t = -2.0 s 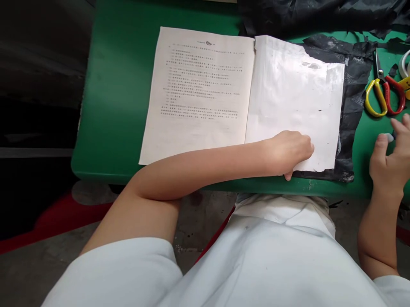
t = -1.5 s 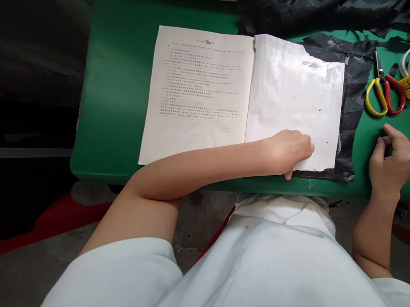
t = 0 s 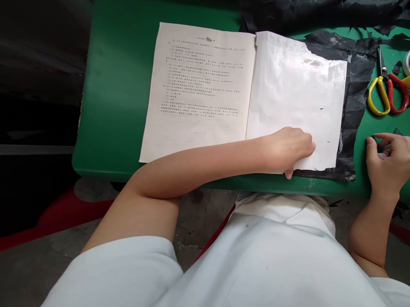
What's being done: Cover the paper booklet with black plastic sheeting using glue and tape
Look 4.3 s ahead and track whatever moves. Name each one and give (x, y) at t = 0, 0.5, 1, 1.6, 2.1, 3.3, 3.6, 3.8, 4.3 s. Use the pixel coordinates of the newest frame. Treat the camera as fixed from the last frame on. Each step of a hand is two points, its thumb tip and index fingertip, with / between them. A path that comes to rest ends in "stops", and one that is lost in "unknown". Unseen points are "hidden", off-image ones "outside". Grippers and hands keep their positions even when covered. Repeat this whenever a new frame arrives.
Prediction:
small white glue piece: (382, 155) (385, 155) (384, 156) (390, 157) (396, 158) (385, 148) (385, 148) stops
left hand: (287, 170)/(295, 157) (287, 171)/(294, 157) (287, 172)/(294, 157) (287, 171)/(295, 157) (288, 171)/(294, 157) (311, 179)/(296, 157) stops
right hand: (369, 141)/(373, 139) (375, 139)/(374, 143) (373, 140)/(373, 142) (398, 144)/(374, 155) (381, 139)/(387, 151) (372, 139)/(375, 149) (372, 140)/(375, 148) (371, 140)/(374, 148) (369, 143)/(371, 145)

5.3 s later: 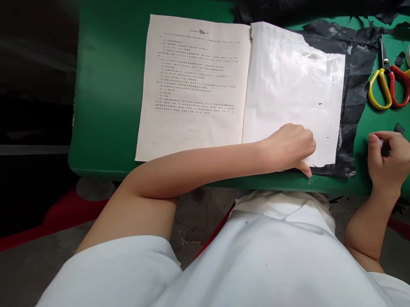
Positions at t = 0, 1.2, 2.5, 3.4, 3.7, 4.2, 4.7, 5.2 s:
small white glue piece: hidden (357, 157) (349, 158) (369, 170) (351, 167) (349, 167) (347, 167) (345, 166)
left hand: (311, 175)/(294, 153) (310, 175)/(295, 152) (327, 172)/(324, 166) (318, 163)/(339, 178) (318, 167)/(338, 184) (319, 163)/(345, 187) (320, 166)/(336, 175) (321, 168)/(336, 174)
right hand: (372, 137)/(370, 138) (349, 162)/(350, 153) (347, 159)/(348, 155) (370, 168)/(364, 166) (351, 169)/(349, 164) (346, 170)/(348, 166) (347, 171)/(346, 165) (344, 169)/(344, 164)

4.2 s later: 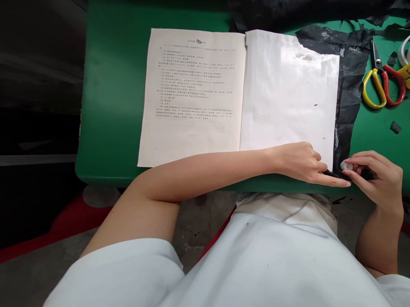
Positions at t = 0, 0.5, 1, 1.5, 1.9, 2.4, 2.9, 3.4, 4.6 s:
left hand: (316, 164)/(344, 186) (318, 166)/(335, 174) stops

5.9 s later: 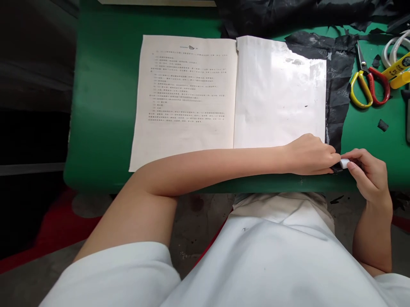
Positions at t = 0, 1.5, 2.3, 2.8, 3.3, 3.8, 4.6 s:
small white glue piece: (345, 163) hidden hidden hidden hidden hidden (361, 169)
left hand: (333, 170)/(325, 160) (336, 164)/(327, 158) (342, 165)/(330, 156) (334, 157)/(328, 157) (343, 167)/(330, 156) (337, 159)/(330, 157) (338, 165)/(325, 157)
right hand: (346, 162)/(340, 161) (337, 164)/(343, 174) (335, 165)/(339, 171) (336, 164)/(343, 173) (334, 164)/(339, 172) (334, 166)/(342, 175) (363, 163)/(362, 166)

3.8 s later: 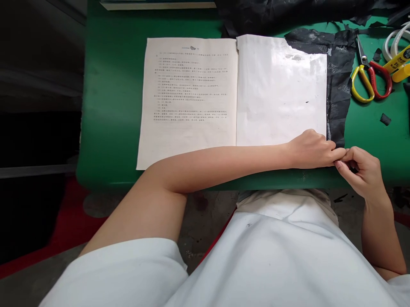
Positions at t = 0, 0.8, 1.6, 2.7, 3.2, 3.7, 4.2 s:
small white glue piece: hidden (363, 163) (357, 166) (365, 165) (368, 155) (363, 138) (361, 120)
black plastic cover sheet: (338, 100) (337, 102) (336, 99) (337, 97) (334, 103) (331, 112) (331, 112)
left hand: (339, 155)/(332, 153) (340, 160)/(327, 153) (336, 163)/(337, 150) (343, 170)/(331, 151) (344, 170)/(329, 154) (301, 107)/(310, 92) (298, 111)/(309, 96)
right hand: (336, 162)/(345, 170) (365, 157)/(364, 160) (359, 159)/(357, 164) (371, 160)/(365, 164) (377, 153)/(364, 149) (354, 138)/(364, 137) (357, 118)/(361, 112)

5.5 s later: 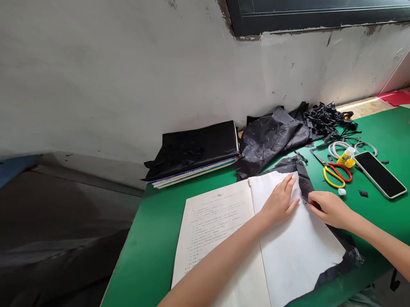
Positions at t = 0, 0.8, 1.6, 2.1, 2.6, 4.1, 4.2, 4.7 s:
small white glue piece: (341, 192) (341, 192) hidden hidden (336, 183) hidden (319, 167) (319, 167)
black plastic cover sheet: (320, 214) (319, 212) (314, 201) (314, 200) (314, 200) (314, 200) (314, 201) (318, 208)
left hand: (299, 199)/(298, 178) (298, 200)/(302, 187) (299, 203)/(301, 186) (299, 203)/(301, 186) (300, 202)/(302, 186) (299, 203)/(302, 186) (299, 203)/(301, 185) (306, 208)/(309, 196)
right hand: (310, 204)/(316, 210) (300, 201)/(302, 203) (305, 179)/(298, 171) (319, 179)/(322, 172) (332, 185)/(332, 188) (307, 171)/(305, 174) (303, 177)/(303, 181) (301, 183)/(295, 177)

